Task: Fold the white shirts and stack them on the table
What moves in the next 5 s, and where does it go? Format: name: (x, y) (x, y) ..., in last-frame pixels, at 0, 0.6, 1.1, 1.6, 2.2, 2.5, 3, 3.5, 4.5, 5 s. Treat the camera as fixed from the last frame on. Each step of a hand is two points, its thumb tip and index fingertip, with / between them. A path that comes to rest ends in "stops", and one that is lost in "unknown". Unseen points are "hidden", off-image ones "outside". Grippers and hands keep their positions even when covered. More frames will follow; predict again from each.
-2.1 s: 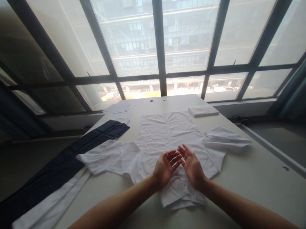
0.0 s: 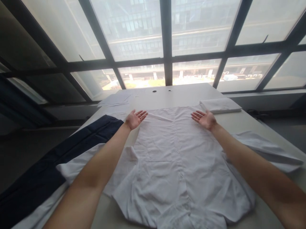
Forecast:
left hand: (135, 110)/(142, 110) (163, 103)/(165, 103) (166, 97)/(172, 100) (146, 104)/(152, 109) (177, 134)/(178, 124) (176, 136)/(179, 127) (177, 136)/(180, 127) (178, 136)/(180, 127) (175, 162)/(178, 148) (175, 162)/(178, 149)
right hand: (205, 110)/(197, 111) (175, 117)/(169, 125) (174, 118)/(169, 124) (175, 119)/(170, 125) (188, 111)/(181, 118) (202, 100)/(196, 101) (176, 108)/(173, 113) (176, 115)/(173, 112) (180, 158)/(176, 146) (189, 147)/(191, 137)

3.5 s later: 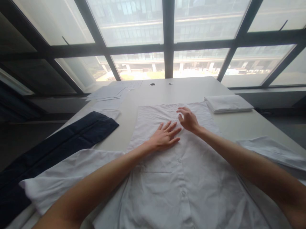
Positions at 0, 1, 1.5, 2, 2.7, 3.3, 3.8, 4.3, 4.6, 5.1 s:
left hand: (180, 140)/(182, 129) (176, 175)/(180, 157) stops
right hand: (177, 114)/(175, 111) (181, 169)/(177, 153) (193, 155)/(195, 141) (194, 153)/(195, 139) (194, 154)/(194, 141) stops

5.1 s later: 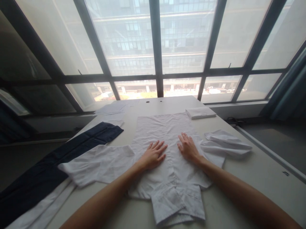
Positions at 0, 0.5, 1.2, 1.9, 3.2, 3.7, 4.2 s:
right hand: (178, 144)/(178, 136) (187, 133)/(182, 132) (190, 130)/(187, 129) unknown

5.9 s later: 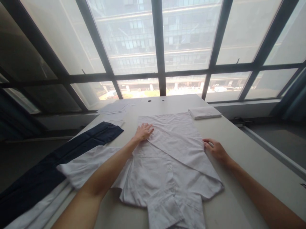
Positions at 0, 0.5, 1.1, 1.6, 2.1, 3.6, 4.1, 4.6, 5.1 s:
left hand: (153, 130)/(152, 125) (151, 129)/(151, 124) (152, 131)/(152, 126) (145, 127)/(145, 123) (145, 125)/(143, 123) (150, 124)/(147, 120) (157, 130)/(156, 125) (156, 129)/(156, 123) (158, 131)/(158, 126)
right hand: (204, 143)/(201, 141) (208, 142)/(205, 140) (199, 150)/(196, 141) (207, 142)/(201, 139) (205, 143)/(198, 141) (202, 145)/(198, 143) (199, 159)/(192, 148) (196, 147)/(188, 148) (216, 131)/(212, 131)

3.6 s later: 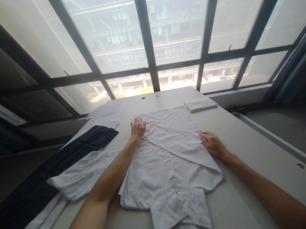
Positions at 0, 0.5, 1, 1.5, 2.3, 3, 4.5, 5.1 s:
left hand: (145, 123)/(142, 119) (153, 127)/(151, 122) (152, 126)/(152, 120) (154, 129)/(153, 123) (221, 199)/(231, 178) (176, 133)/(177, 127) (156, 127)/(155, 122) (156, 127)/(155, 121)
right hand: (200, 137)/(196, 136) (198, 152)/(190, 142) (194, 141)/(186, 142) (213, 122)/(209, 122) (204, 132)/(204, 133) (184, 140)/(182, 132) (182, 148)/(177, 139) (193, 139)/(191, 131)

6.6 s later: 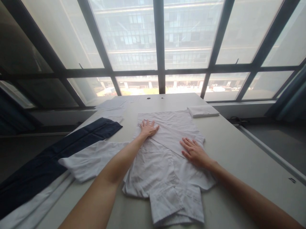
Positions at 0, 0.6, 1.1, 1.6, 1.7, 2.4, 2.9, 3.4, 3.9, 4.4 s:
white long-sleeved button-up shirt: (167, 153) (167, 153) (167, 153) (167, 153) (167, 153) (167, 153) (168, 155) (161, 158) (168, 152) (172, 155)
left hand: (159, 126)/(154, 121) (152, 123)/(149, 119) (143, 140)/(144, 136) (148, 155)/(150, 145) (147, 154)/(149, 145) (144, 152)/(146, 144) (99, 158)/(102, 155) (107, 134)/(106, 134) (166, 164)/(166, 161) (126, 140)/(131, 137)
right hand: (183, 152)/(180, 142) (183, 152)/(180, 142) (187, 145)/(185, 137) (186, 150)/(184, 142) (186, 150)/(184, 142) (187, 150)/(184, 141) (188, 151)/(184, 143) (174, 150)/(171, 147) (163, 149)/(156, 161) (185, 117)/(182, 117)

